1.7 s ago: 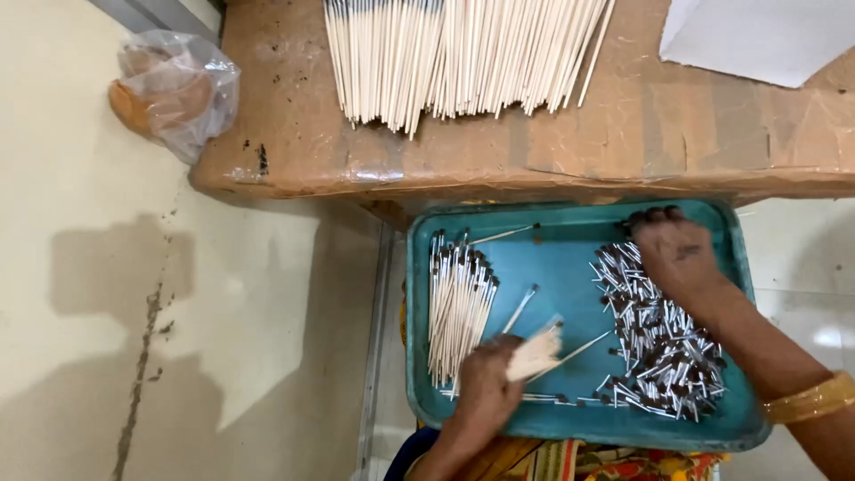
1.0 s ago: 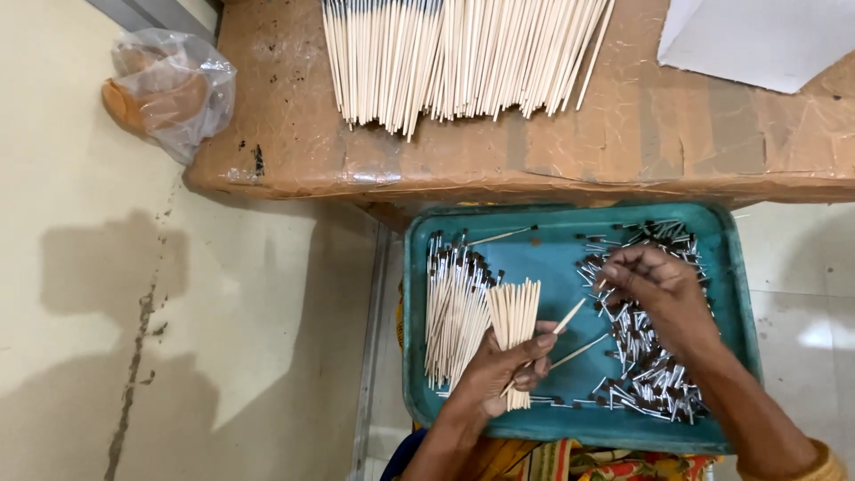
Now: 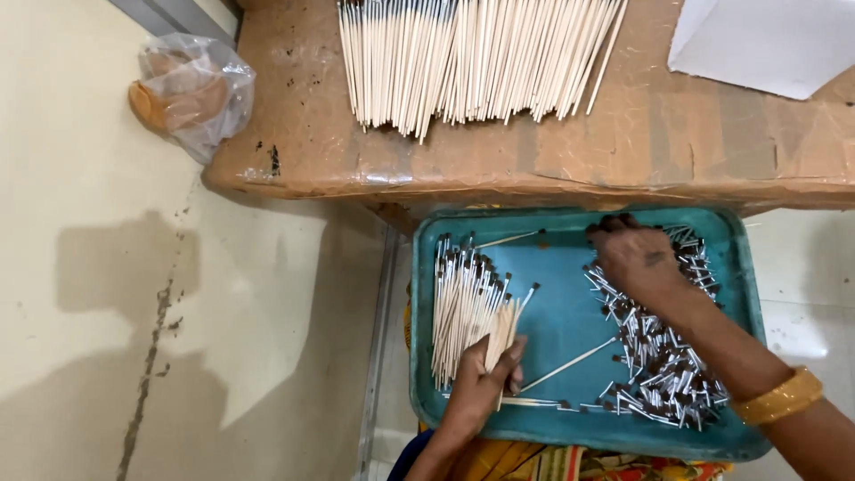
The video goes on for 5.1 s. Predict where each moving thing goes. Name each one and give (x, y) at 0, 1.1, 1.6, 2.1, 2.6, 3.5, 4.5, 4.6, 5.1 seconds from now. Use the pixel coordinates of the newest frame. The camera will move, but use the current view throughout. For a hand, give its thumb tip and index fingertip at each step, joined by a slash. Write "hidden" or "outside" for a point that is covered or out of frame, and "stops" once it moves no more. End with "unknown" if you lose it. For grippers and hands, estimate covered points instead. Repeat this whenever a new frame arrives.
bundle of wooden brush handles: (501, 341) (515, 350) (518, 341) (542, 352) (494, 337) (518, 342) (522, 338) (529, 340) (550, 360)
thin wooden paintbrush: hidden hidden (558, 344) (571, 341) (560, 319) stops
thin wooden paintbrush: hidden hidden hidden hidden (532, 324) (569, 339) hidden hidden hidden
left hand: (517, 349)/(522, 347) (523, 360)/(523, 344) (554, 353)/(551, 334) (558, 362)/(560, 344) (528, 342)/(524, 328) (555, 349)/(560, 345) (549, 343)/(560, 330) (555, 345)/(566, 334) (533, 372)/(544, 349)
right hand: (599, 258)/(599, 245) (617, 268)/(612, 262) (608, 286)/(602, 289) (595, 309)/(591, 317) (594, 260)/(599, 253) (609, 299)/(605, 306) (616, 280)/(607, 286) (613, 288)/(608, 291) (605, 312)/(596, 307)

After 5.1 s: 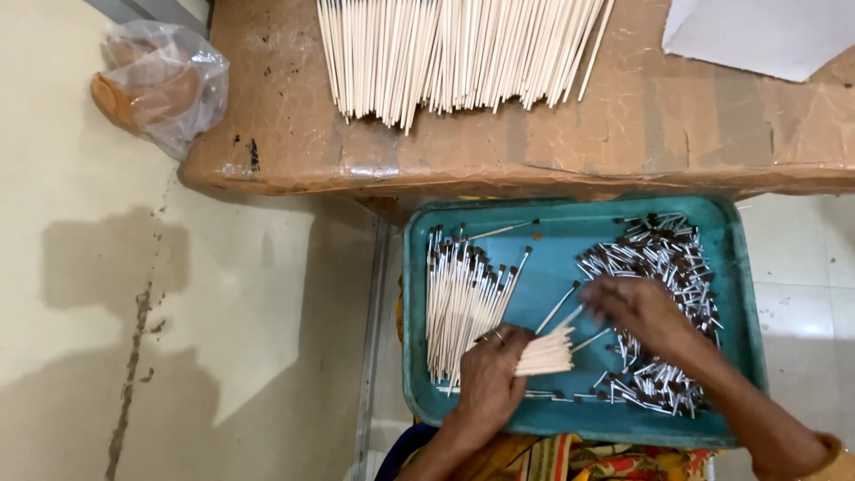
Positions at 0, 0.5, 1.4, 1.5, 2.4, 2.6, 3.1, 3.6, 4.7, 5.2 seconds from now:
bundle of wooden brush handles: (542, 355) (496, 335) (509, 339) (512, 339) (517, 352) (521, 352) (557, 360) (488, 332) (504, 350) (522, 339)
left hand: (525, 368)/(536, 345) (491, 355)/(493, 333) (547, 346)/(540, 341) (538, 345)/(547, 344) (556, 340)/(548, 333) (560, 341)/(552, 334) (569, 354)/(563, 331) (510, 333)/(498, 309) (518, 361)/(516, 346) (549, 350)/(553, 345)
right hand: (596, 304)/(586, 300) (613, 236)/(617, 225) (585, 298)/(585, 308) (589, 293)/(587, 301) (619, 265)/(584, 286) (589, 290)/(581, 285) (571, 284)/(576, 289) (610, 246)/(604, 233) (618, 271)/(610, 260) (616, 253)/(621, 243)

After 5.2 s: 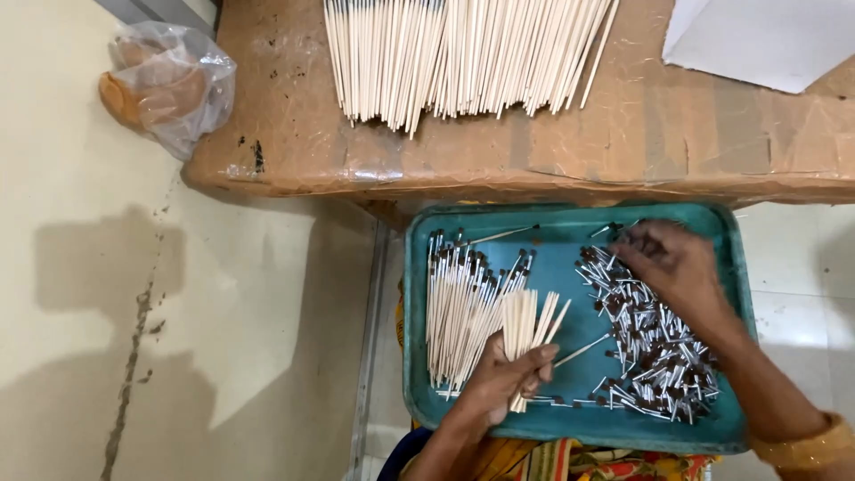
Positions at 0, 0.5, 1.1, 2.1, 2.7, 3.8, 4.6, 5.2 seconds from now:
thin wooden paintbrush: (552, 333) (576, 336) (548, 318) hidden hidden hidden hidden hidden
thin wooden paintbrush: hidden hidden hidden hidden hidden hidden (583, 322) (548, 306)
left hand: (550, 348)/(553, 343) (566, 343)/(576, 330) (523, 344)/(522, 336) (567, 341)/(564, 330) (560, 332)/(558, 324) (524, 334)/(524, 321) (567, 337)/(574, 328) (522, 337)/(527, 337)
right hand: (619, 251)/(624, 241) (625, 285)/(614, 288) (612, 266)/(628, 267) (618, 280)/(606, 272) (625, 262)/(612, 246) (609, 250)/(604, 234) (618, 276)/(615, 284) (604, 242)/(600, 230)

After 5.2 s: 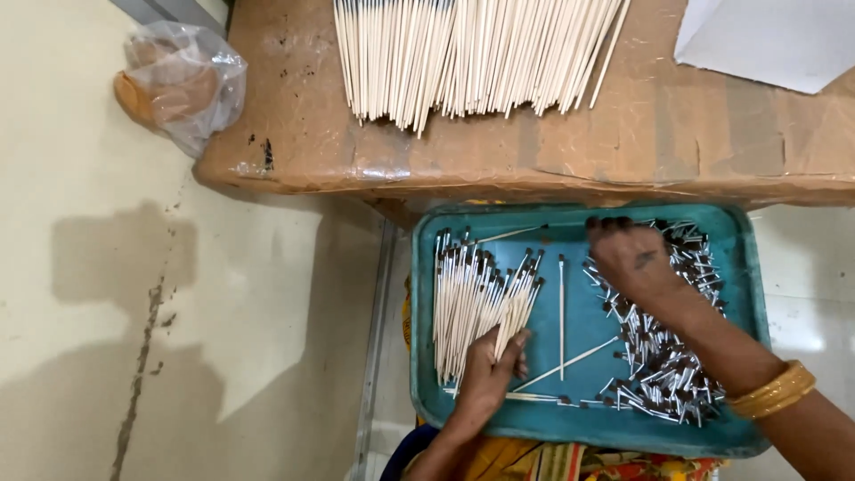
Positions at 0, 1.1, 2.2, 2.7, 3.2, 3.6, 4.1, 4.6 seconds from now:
bundle of wooden brush handles: (509, 333) (555, 345) (532, 344) (530, 347) (489, 338) (517, 352) (515, 348) (497, 338)
thin wooden paintbrush: hidden hidden (575, 346) (554, 336) hidden hidden hidden hidden
thin wooden paintbrush: hidden hidden hidden hidden hidden (561, 342) (568, 338) (538, 321)
left hand: (523, 338)/(528, 339) (540, 348)/(544, 334) (568, 353)/(566, 335) (524, 356)/(539, 346) (513, 338)/(514, 323) (550, 346)/(565, 340) (554, 349)/(560, 344) (509, 355)/(517, 346)
right hand: (607, 245)/(603, 233) (628, 270)/(618, 251) (624, 294)/(624, 303) (588, 307)/(579, 318) (611, 248)/(615, 237) (608, 287)/(602, 290) (601, 300)/(598, 305) (613, 256)/(605, 235)

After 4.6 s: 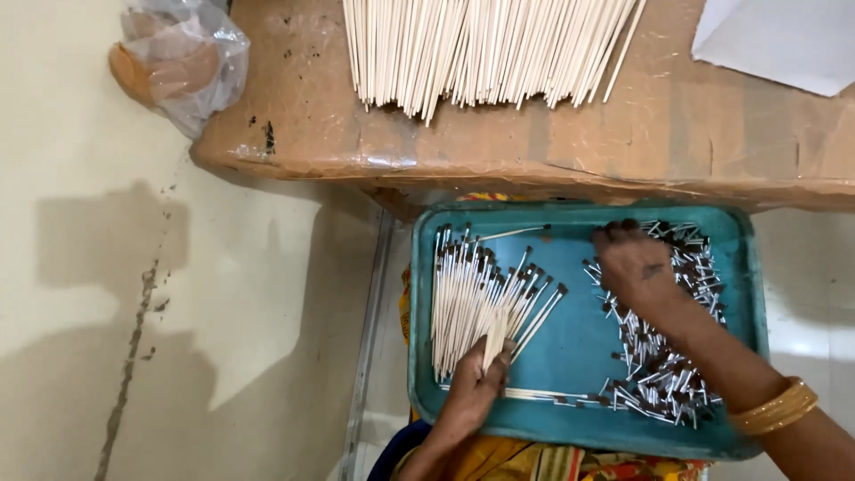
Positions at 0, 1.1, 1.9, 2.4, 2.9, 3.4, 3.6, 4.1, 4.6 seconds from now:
bundle of wooden brush handles: (496, 339) (537, 354) (530, 337) (553, 347) (504, 336) (530, 330) (532, 334) (494, 342) (511, 332)
thin wooden paintbrush: hidden hidden hidden hidden hidden (572, 328) (579, 334) (549, 351) hidden
left hand: (507, 356)/(515, 347) (518, 362)/(530, 343) (554, 340)/(569, 332) (555, 358)/(556, 346) (513, 350)/(521, 349) (561, 334)/(578, 324) (564, 341)/(577, 329) (498, 361)/(503, 336) (541, 339)/(552, 324)
right hand: (612, 260)/(605, 239) (584, 288)/(577, 292) (615, 285)/(608, 284) (591, 301)/(590, 307) (596, 249)/(596, 247) (624, 279)/(615, 280) (625, 286)/(624, 293) (587, 252)/(581, 244) (590, 277)/(587, 279)

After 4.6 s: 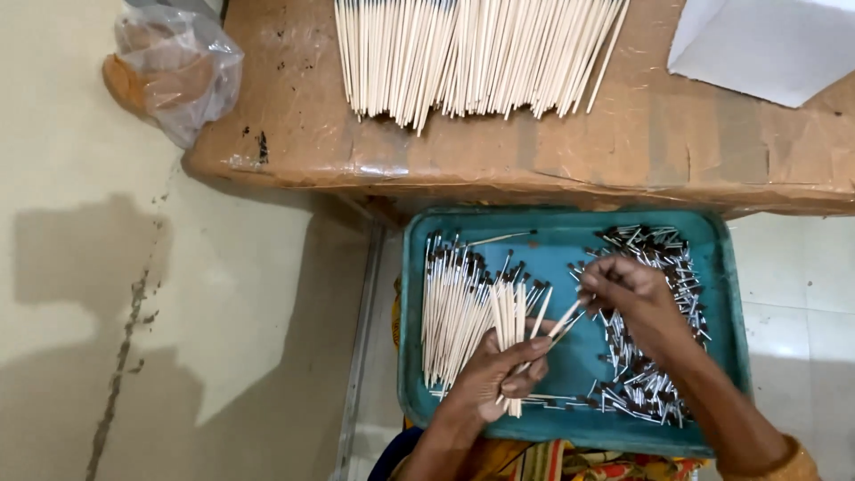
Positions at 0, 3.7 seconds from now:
bundle of wooden brush handles: (509, 334) (477, 328)
left hand: (538, 341)/(549, 325) (501, 350)/(509, 341)
right hand: (587, 278)/(584, 279) (594, 334)/(591, 295)

